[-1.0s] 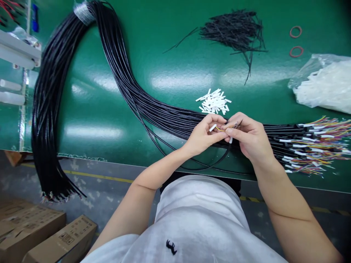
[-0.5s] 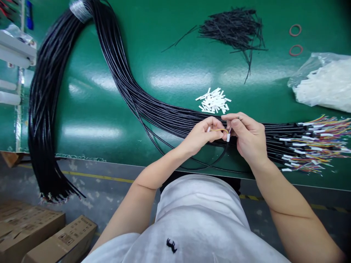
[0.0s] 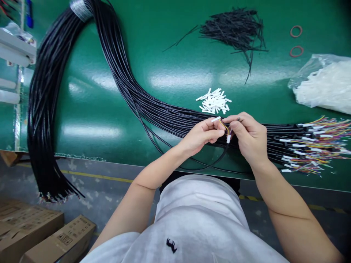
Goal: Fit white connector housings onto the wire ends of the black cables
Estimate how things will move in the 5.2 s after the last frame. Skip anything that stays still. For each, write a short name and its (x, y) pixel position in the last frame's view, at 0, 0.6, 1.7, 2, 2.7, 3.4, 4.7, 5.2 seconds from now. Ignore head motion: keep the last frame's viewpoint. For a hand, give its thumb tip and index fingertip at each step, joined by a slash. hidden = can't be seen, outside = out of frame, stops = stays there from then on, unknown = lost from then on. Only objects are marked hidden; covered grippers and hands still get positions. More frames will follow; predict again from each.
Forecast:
white connector housing: (216, 120) (213, 122) (213, 123) hidden hidden (220, 127) stops
left hand: (229, 132)/(220, 130) (226, 128)/(223, 123) (221, 117)/(217, 119) (224, 119)/(219, 123) (225, 123)/(217, 129) (225, 125)/(225, 120) (226, 125)/(220, 125) (225, 127)/(220, 125)
right hand: (229, 121)/(222, 121) (225, 123)/(226, 119) (236, 119)/(235, 120) (232, 121)/(235, 120) (214, 135)/(222, 127) (230, 127)/(230, 132) (229, 128)/(227, 131) (229, 128)/(227, 131)

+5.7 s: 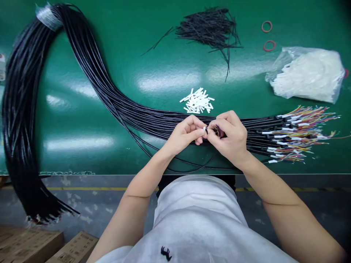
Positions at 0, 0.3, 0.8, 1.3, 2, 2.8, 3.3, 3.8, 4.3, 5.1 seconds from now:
white connector housing: (205, 129) (205, 125) (203, 122) (199, 121) (199, 121) (199, 121) (199, 122) (200, 123) (207, 127) (205, 128)
left hand: (211, 131)/(204, 128) (210, 127)/(204, 125) (210, 124)/(204, 121) (204, 120)/(201, 120) (205, 120)/(202, 120) (204, 120)/(202, 120) (204, 119)/(201, 121) (206, 121)/(203, 120) (210, 129)/(206, 130) (209, 128)/(208, 124)
right hand: (213, 126)/(211, 131) (209, 126)/(207, 129) (211, 123)/(208, 124) (215, 117)/(211, 121) (216, 117)/(213, 121) (213, 122)/(215, 123) (213, 120)/(216, 121) (209, 131)/(209, 133) (211, 131)/(212, 133) (212, 129)/(213, 133)

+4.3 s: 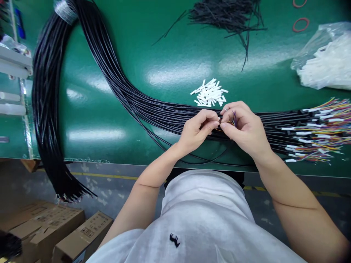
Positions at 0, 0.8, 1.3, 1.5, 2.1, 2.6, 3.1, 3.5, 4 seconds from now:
white connector housing: (218, 121) (217, 121) (217, 121) (216, 121) (217, 122) (217, 123) (211, 114) (216, 114) (216, 113)
left hand: (222, 122)/(217, 124) (222, 121)/(220, 118) (222, 122)/(220, 119) (221, 120)/(220, 118) (221, 124)/(220, 119) (220, 123)/(221, 122) (215, 113)/(215, 111) (214, 116)/(215, 105) (215, 117)/(212, 111)
right hand: (222, 125)/(224, 127) (224, 123)/(225, 127) (222, 123)/(224, 127) (223, 122)/(220, 126) (224, 121)/(221, 126) (224, 121)/(221, 126) (215, 125)/(214, 121) (224, 119)/(220, 122) (220, 122)/(218, 121)

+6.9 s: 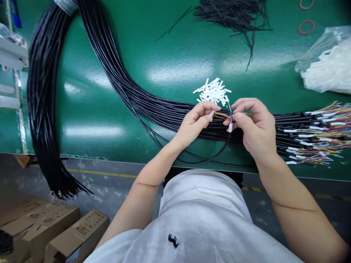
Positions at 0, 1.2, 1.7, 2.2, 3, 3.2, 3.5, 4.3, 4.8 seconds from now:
white connector housing: (212, 114) (218, 116) (221, 115) (220, 117) (219, 120) stops
left hand: (214, 116)/(217, 110) (223, 120)/(222, 113) (221, 118)/(215, 122) (224, 118)/(222, 114) (222, 120)/(220, 117) (224, 120)/(220, 117) stops
right hand: (231, 114)/(234, 114) (226, 120)/(227, 123) (223, 123)/(221, 123) (222, 125)/(221, 127) (225, 123)/(224, 127) stops

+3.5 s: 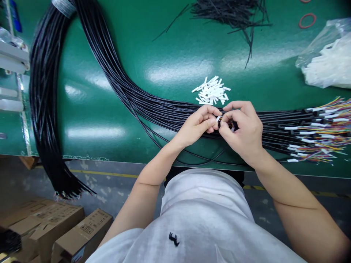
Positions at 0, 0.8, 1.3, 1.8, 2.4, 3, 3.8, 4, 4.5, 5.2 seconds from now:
right hand: (224, 121)/(224, 125) (223, 120)/(221, 125) (224, 121)/(223, 124) (222, 121)/(221, 126) (222, 118)/(218, 120) (224, 122)/(223, 125) stops

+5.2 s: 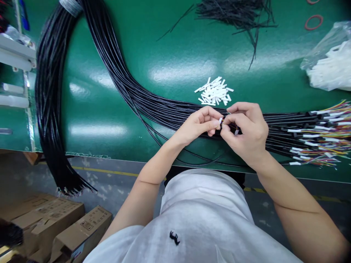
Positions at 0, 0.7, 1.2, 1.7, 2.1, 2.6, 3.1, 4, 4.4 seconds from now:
black cable with colored wire ends: (220, 156) (220, 152) (218, 152) (215, 155) (217, 153) (205, 150) (206, 151) stops
white connector housing: (220, 121) (214, 113) (211, 110) (215, 111) (214, 110) (220, 93) (224, 94) (228, 96) (230, 100)
left hand: (226, 121)/(220, 119) (218, 112)/(217, 109) (215, 109)/(214, 106) (218, 108)/(218, 107) (234, 130)/(228, 125) (225, 115)/(218, 110) (226, 118)/(222, 109) (229, 123)/(227, 108) (231, 127)/(229, 114)
right hand: (225, 123)/(223, 126) (239, 114)/(233, 107) (234, 112)/(236, 113) (226, 121)/(228, 120) (231, 115)/(234, 113) (230, 116)/(231, 115) (231, 116)/(230, 116) (231, 116)/(230, 120) (229, 116)/(230, 120)

